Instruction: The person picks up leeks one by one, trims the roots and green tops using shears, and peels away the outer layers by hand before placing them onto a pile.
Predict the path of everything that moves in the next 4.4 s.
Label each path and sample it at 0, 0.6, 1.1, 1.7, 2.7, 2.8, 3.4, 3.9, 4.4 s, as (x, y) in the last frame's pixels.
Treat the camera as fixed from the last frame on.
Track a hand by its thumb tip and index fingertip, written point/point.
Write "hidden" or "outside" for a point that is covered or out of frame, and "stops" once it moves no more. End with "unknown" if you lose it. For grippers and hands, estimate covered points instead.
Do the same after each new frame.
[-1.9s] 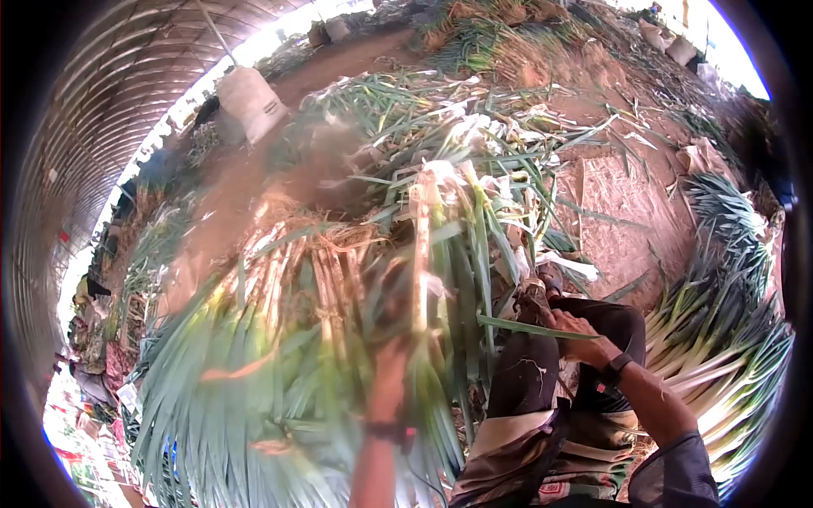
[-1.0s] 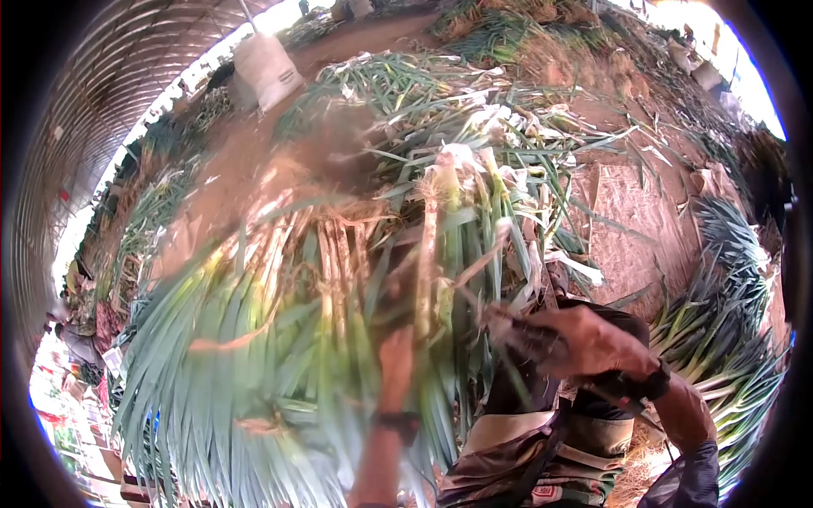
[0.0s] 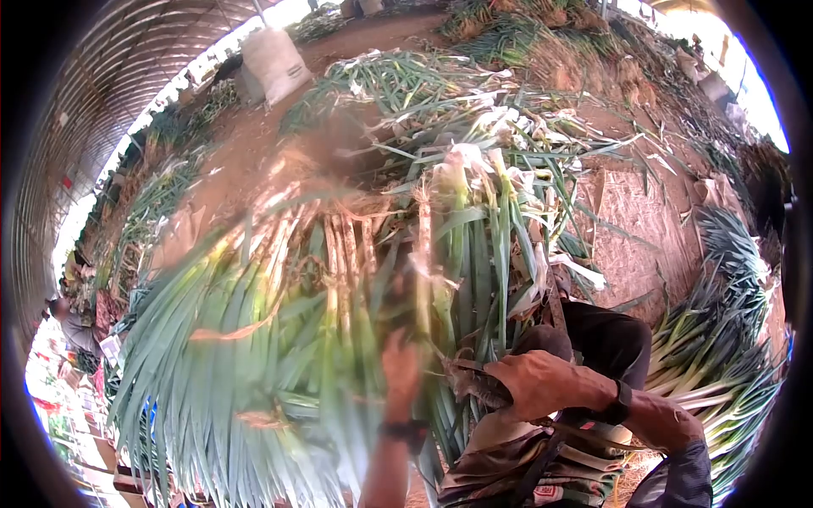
dark metal shears: (478, 382) (475, 360) (468, 339) (477, 358) (447, 281) (452, 291) (495, 382) (529, 348) (524, 369)
left hand: (414, 343)/(401, 329) (429, 343)/(411, 336) (434, 343)/(424, 338) (436, 351)/(412, 342) (441, 354)/(424, 348) (441, 354)/(422, 347) (407, 354)/(414, 342) (416, 362)/(419, 342) (410, 347)/(402, 324)
right hand: (502, 417)/(492, 376) (493, 398)/(488, 364) (486, 375)/(477, 335) (496, 389)/(470, 333) (461, 307)/(447, 273) (465, 323)/(454, 286) (514, 422)/(502, 368) (545, 394)/(540, 341) (546, 412)/(547, 357)

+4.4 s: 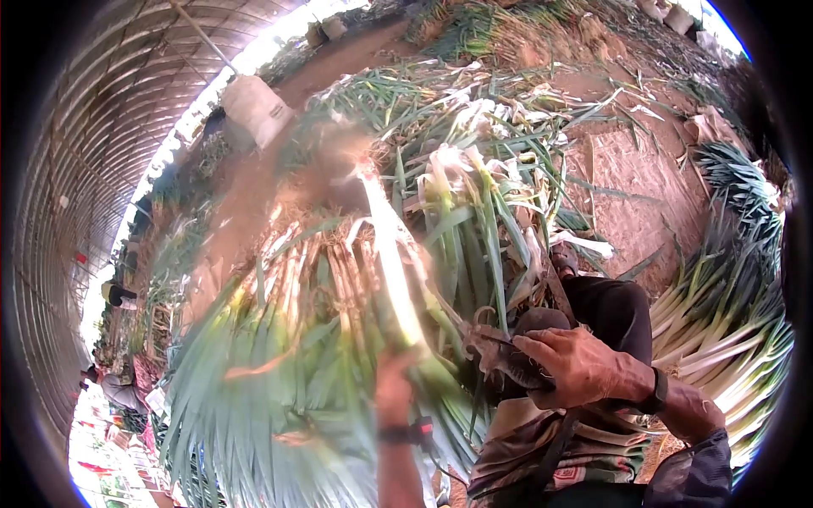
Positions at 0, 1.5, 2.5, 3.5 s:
leek with long white stalk: (410, 328) (433, 320) (422, 316) (411, 306)
dark metal shears: (506, 356) (491, 380) (448, 303) (536, 289)
left hand: (413, 352)/(406, 333) (435, 340)/(420, 327) (423, 326)/(399, 311) (421, 323)/(419, 312)
right hand: (538, 394)/(523, 342) (513, 415)/(514, 378) (467, 320)/(465, 306) (549, 320)/(543, 282)

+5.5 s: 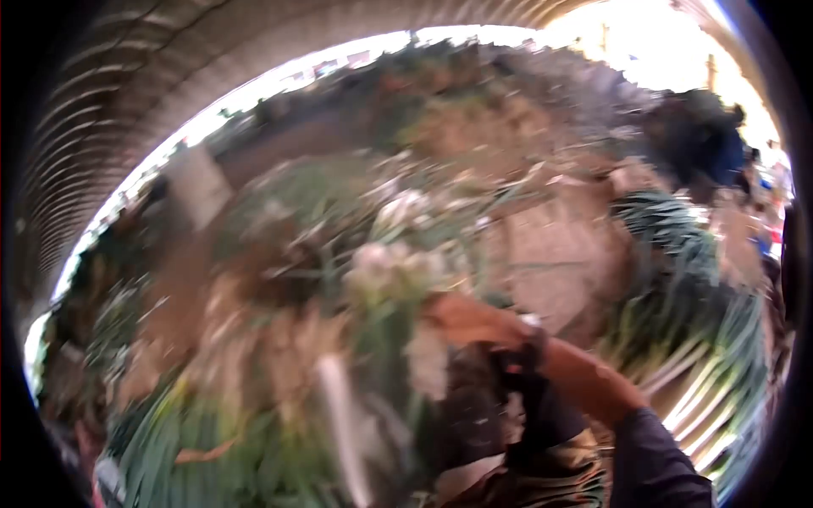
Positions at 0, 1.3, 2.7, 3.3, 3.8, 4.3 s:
leek with long white stalk: (352, 464) (372, 466) (413, 467) (408, 439) (487, 401) (673, 269)
left hand: (371, 507)/outside (389, 488)/(382, 483) (417, 495)/(413, 493) (422, 474)/(411, 467) (457, 468)/(446, 460) (336, 422)/(318, 402)
right hand: (437, 333)/(427, 332) (402, 369)/(416, 356) (522, 286)/(527, 292) (502, 377)/(489, 342) (518, 363)/(512, 359) (711, 310)/(718, 299)

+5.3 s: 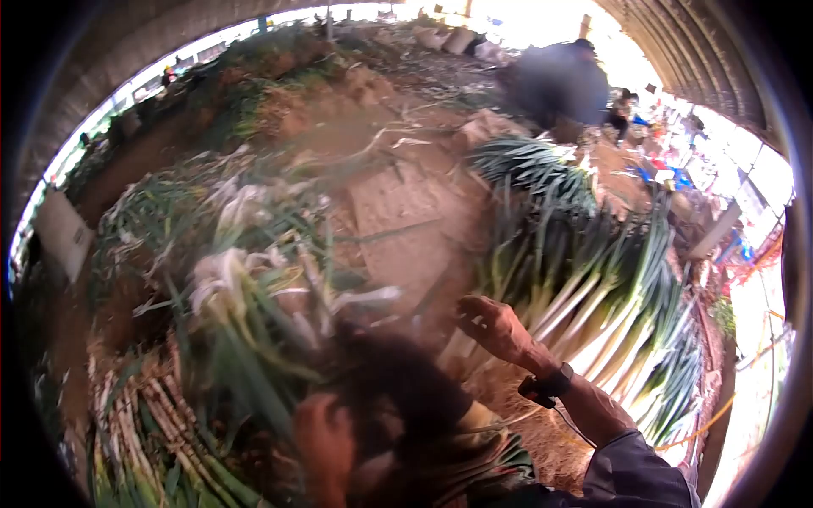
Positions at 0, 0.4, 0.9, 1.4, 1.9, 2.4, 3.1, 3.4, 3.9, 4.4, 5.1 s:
left hand: (340, 411)/(331, 401) (355, 407)/(344, 392) stops
right hand: (461, 324)/(460, 306) (352, 374)/(341, 352) (350, 374)/(339, 355) (356, 375)/(340, 357) (352, 375)/(343, 362) (353, 376)/(347, 360) (357, 373)/(348, 359) stops

